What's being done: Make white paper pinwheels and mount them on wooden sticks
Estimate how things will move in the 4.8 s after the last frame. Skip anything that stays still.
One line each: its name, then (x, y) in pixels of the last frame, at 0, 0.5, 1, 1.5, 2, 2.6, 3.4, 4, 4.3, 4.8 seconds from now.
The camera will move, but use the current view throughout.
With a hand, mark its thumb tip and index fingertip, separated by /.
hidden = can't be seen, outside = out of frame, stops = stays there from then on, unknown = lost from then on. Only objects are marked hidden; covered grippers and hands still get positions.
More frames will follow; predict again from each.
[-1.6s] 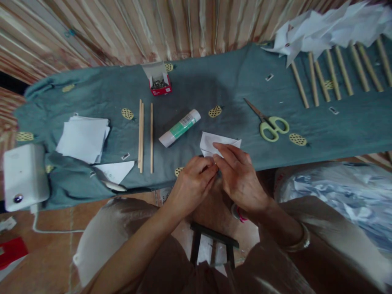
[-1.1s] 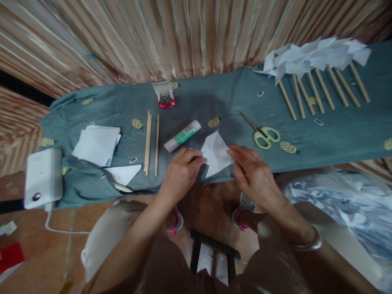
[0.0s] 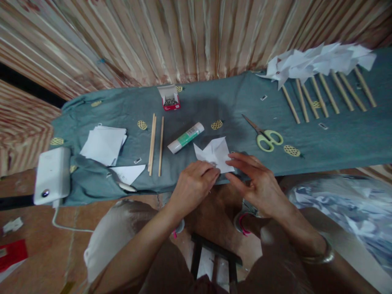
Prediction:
left hand: (217, 176)/(219, 173) (202, 163)/(205, 159) (205, 159)/(208, 158) (205, 158)/(207, 158) (205, 159)/(207, 158) (205, 159)/(207, 157) (204, 159)/(207, 157) (204, 159)/(207, 157) (204, 160)/(208, 158) (218, 180)/(215, 157)
right hand: (229, 175)/(225, 165) (230, 172)/(224, 166) (231, 171)/(224, 166) (231, 171)/(224, 166) (230, 171)/(224, 166) (228, 168)/(218, 160) (235, 173)/(228, 159) (236, 172)/(235, 170) (236, 171)/(234, 167) (235, 174)/(233, 172)

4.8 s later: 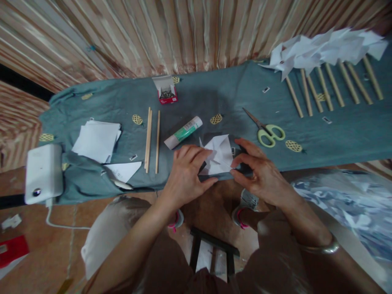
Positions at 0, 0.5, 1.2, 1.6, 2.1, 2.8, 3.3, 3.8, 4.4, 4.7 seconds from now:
left hand: (217, 178)/(214, 153) (220, 172)/(224, 170) (215, 176)/(217, 175) (214, 177)/(215, 177) (213, 177)/(218, 173) (214, 174)/(216, 170) stops
right hand: (235, 171)/(232, 169) (234, 173)/(231, 165) (231, 175)/(225, 169) (222, 171)/(221, 171) (220, 164)/(218, 167) (218, 161)/(217, 164) (218, 160)/(216, 164) (217, 160)/(216, 163) (217, 161)/(215, 162) (217, 162)/(212, 161)

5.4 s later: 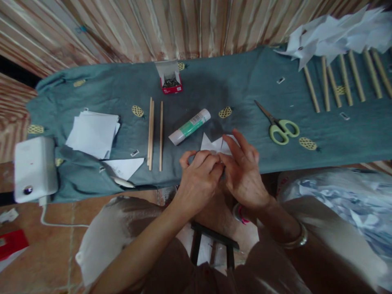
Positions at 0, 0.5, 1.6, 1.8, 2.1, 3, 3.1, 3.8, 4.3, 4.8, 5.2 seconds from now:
white folded paper pinwheel: (217, 149) (227, 154) (224, 152) (224, 153) (224, 153) (222, 151) stops
left hand: (221, 169)/(225, 168) (221, 167)/(221, 169) (224, 171)/(225, 171) (219, 171)/(224, 170) (220, 172)/(224, 171) (226, 180)/(229, 173) (226, 179)/(229, 173) stops
right hand: (225, 162)/(212, 158) (249, 151)/(240, 134) (255, 158)/(241, 156) (256, 163)/(241, 161) (245, 168)/(240, 163) (235, 161)/(228, 161) (234, 160)/(227, 159) (234, 161)/(230, 161) (234, 161)/(228, 160) (234, 162)/(222, 158) (231, 166)/(221, 159)

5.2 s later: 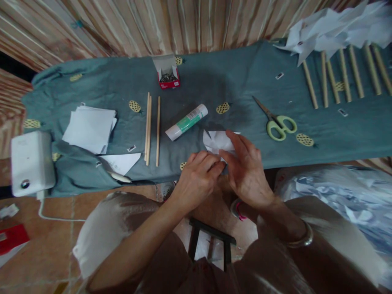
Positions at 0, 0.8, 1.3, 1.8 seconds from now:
white folded paper pinwheel: (219, 146) (225, 147) (225, 147) (227, 154)
left hand: (222, 171)/(224, 166) (219, 164)/(224, 161) (210, 154)/(214, 152) (208, 157)/(224, 148)
right hand: (227, 162)/(218, 154) (246, 149)/(238, 134) (241, 142)/(240, 132) (245, 154)/(243, 155)

